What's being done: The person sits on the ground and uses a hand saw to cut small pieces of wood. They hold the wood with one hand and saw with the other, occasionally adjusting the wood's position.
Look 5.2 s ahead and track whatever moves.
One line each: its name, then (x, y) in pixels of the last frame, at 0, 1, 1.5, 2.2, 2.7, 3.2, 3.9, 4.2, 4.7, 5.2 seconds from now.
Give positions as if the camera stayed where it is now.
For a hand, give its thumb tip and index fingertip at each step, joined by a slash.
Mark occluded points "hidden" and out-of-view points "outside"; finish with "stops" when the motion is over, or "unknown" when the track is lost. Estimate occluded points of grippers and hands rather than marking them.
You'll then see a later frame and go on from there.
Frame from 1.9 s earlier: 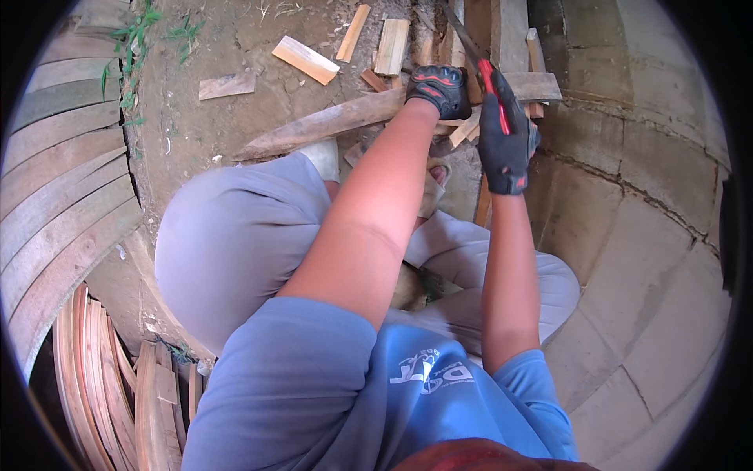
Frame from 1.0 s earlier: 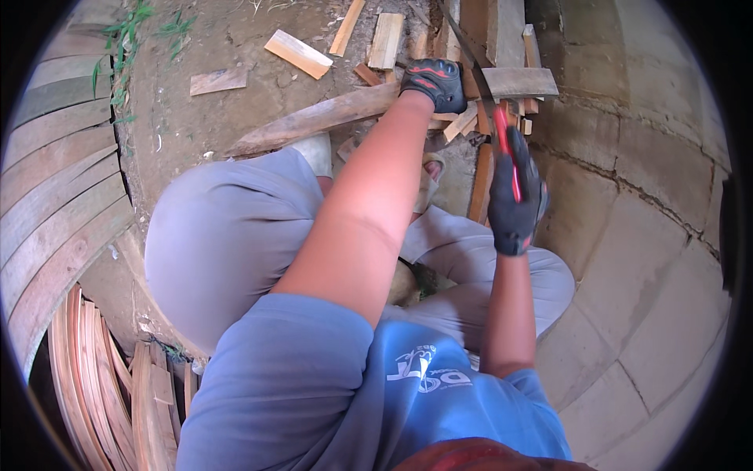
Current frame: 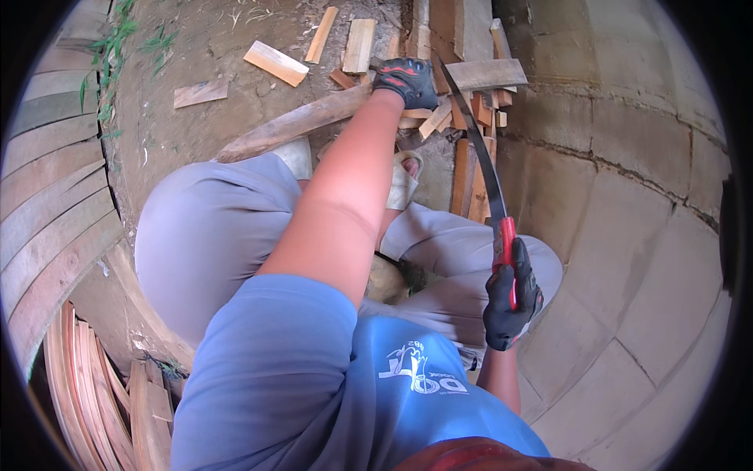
hand saw with red handle: (486, 171) (455, 91) (448, 64) (449, 70) (451, 73) (446, 61) (492, 182) (463, 94) (456, 66) (486, 98)
long wooden plank with pointed end: (367, 98) (365, 99) (367, 99) (371, 102) (366, 101) (369, 96) (370, 95) (367, 97) (371, 96) (382, 101)
right hand: (507, 268)/(520, 242) (480, 150)/(485, 124) (462, 107)/(465, 84) (469, 117)/(473, 96) (471, 117)/(476, 96) (467, 105)/(471, 82) (511, 278)/(520, 251) (486, 151)/(491, 128) (479, 101)/(479, 83) (481, 142)/(489, 112)

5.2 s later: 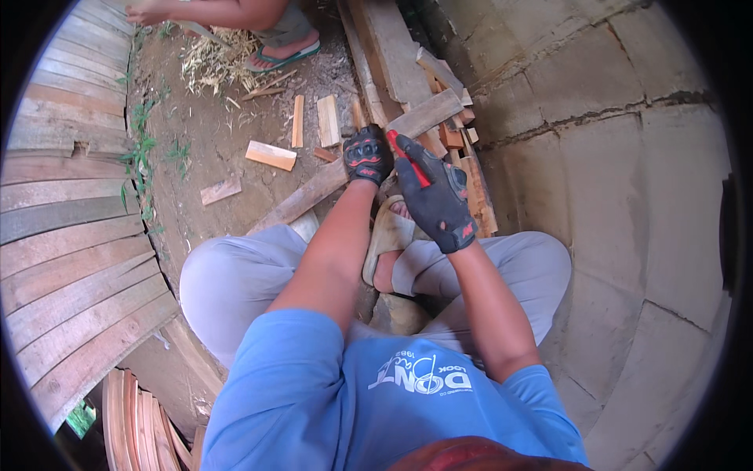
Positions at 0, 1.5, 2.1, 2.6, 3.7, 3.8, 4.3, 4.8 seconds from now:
hand saw with red handle: (387, 130) (443, 94) (456, 134) (469, 123) stops
long wooden plank with pointed end: (356, 161) (314, 142) (377, 146) (443, 194) (370, 83) (349, 52) (340, 143) (327, 172)
left hand: (385, 146)/(375, 137) (309, 163)/(312, 150) (417, 147)/(407, 133) (477, 194)/(470, 154) (381, 105)/(359, 73) (365, 78)/(341, 43) (347, 145)/(339, 128) (376, 152)/(360, 137)
right hand: (401, 165)/(399, 138) (456, 138)/(455, 112) (476, 173)/(486, 138) (569, 149)/(562, 107) (536, 174)/(545, 159) (532, 191)/(537, 179) (525, 191)/(522, 179) (532, 191)/(527, 180)

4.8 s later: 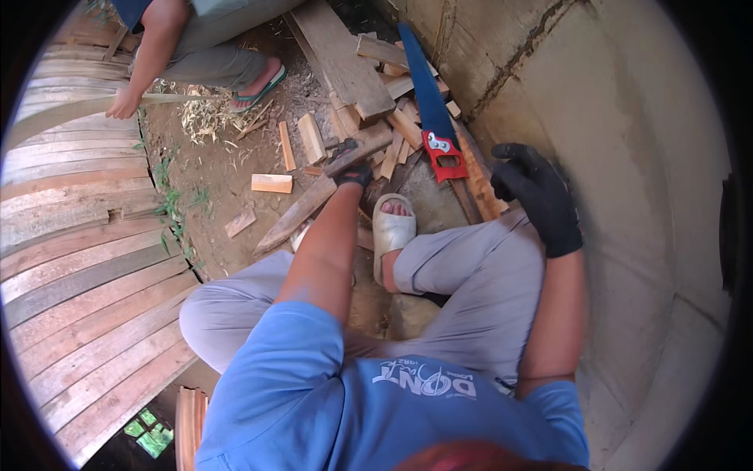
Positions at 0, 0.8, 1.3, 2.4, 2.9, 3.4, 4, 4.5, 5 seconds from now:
long wooden plank with pointed end: (327, 185) (318, 196) (318, 196) (321, 190) (317, 187) (317, 188) (318, 187) (308, 171) (328, 140)
short grey-brown wood block: hidden (386, 184) (386, 190) (351, 155) (352, 156) (351, 156) (352, 156) (336, 123) (370, 85)
left hand: (370, 153)/(353, 143) (369, 197)/(370, 184) (376, 202)/(370, 197) (360, 175)/(339, 157) (359, 177)/(338, 148) (358, 176)/(338, 149) (352, 173)/(340, 160) (345, 149)/(322, 128) (383, 109)/(355, 87)
right hand: (503, 161)/(502, 147) (495, 161)/(494, 154) (485, 159)/(489, 152) (474, 159)/(486, 148) stops

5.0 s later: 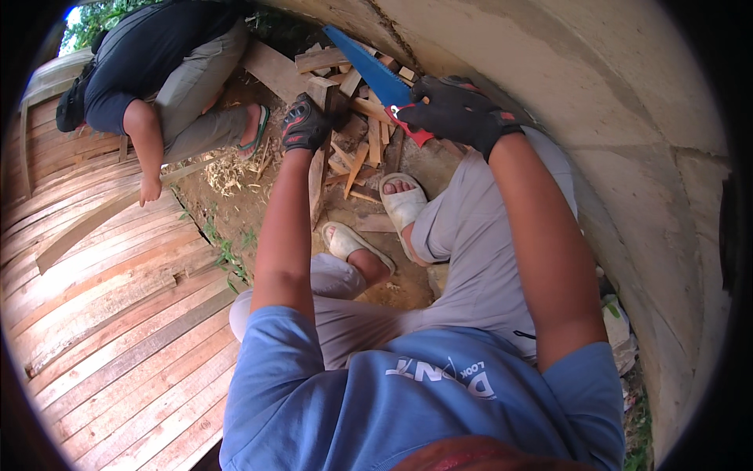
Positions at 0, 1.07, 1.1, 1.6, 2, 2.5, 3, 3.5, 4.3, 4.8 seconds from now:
hand saw with red handle: (382, 84) (385, 82) (387, 79) (397, 71) (404, 74) (397, 78) (395, 117) (352, 187) (379, 243) (381, 226)
long wooden plank with pointed end: (318, 153) (330, 156) (330, 156) (330, 156) (332, 157) (336, 160) (327, 167) (325, 158) stops
short grey-brown wood block: (319, 95) (312, 116) stops
left hand: (339, 109)/(310, 103) (276, 184)/(269, 181) (278, 181)/(271, 178) (300, 181)/(290, 174) (335, 180)/(320, 164) (339, 176)/(319, 159) (324, 174)/(312, 159) stops
right hand: (402, 115)/(421, 103) (428, 143)/(436, 125) (426, 138)/(435, 120) (430, 132)/(431, 112) (437, 136)/(437, 107) (422, 138)/(420, 106) (418, 132)/(416, 132) (429, 321)/(439, 265) (449, 334)/(431, 302) (437, 308)/(421, 277)

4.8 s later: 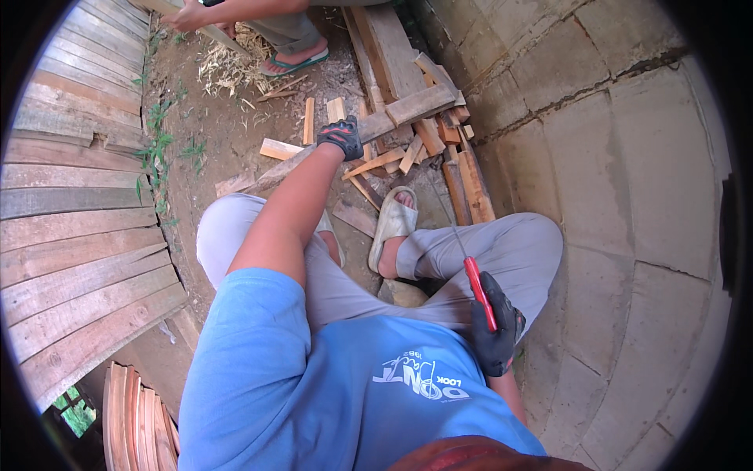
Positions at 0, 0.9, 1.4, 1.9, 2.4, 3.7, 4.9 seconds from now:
hand saw with red handle: (453, 226) (442, 213) (446, 218) (432, 204) (387, 100) (411, 131) (416, 140)
right hand: (479, 306)/(483, 277) (466, 291)/(473, 261) (470, 300)/(476, 268) (469, 276)/(476, 248) (413, 127)/(418, 109) (441, 180)/(442, 161) (451, 192)/(450, 173)

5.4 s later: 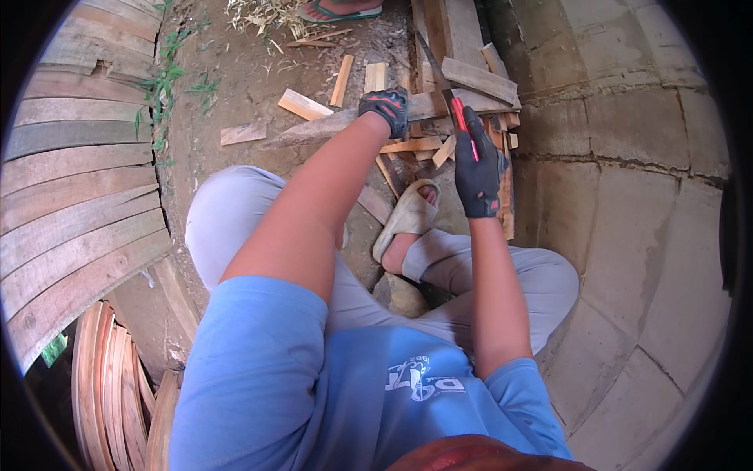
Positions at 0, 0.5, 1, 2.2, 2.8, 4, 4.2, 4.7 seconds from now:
hand saw with red handle: (446, 92) (485, 186) (571, 255) (555, 162) (429, 88) (432, 121) (446, 150) (421, 106)
long wooden plank with pointed end: (388, 113) (395, 114) (354, 83) (402, 116) (403, 125) (396, 130) stops
left hand: (398, 118)/(396, 101) (399, 118)/(396, 102) (362, 98)/(350, 81) (408, 132)/(402, 106) (406, 138)/(398, 115) stops
right hand: (462, 133)/(467, 110) (506, 255)/(513, 230) (558, 342)/(574, 317) (558, 245)/(577, 219) (451, 140)/(458, 113) (453, 182)/(461, 154) (463, 227)/(472, 198) (439, 153)/(445, 128)

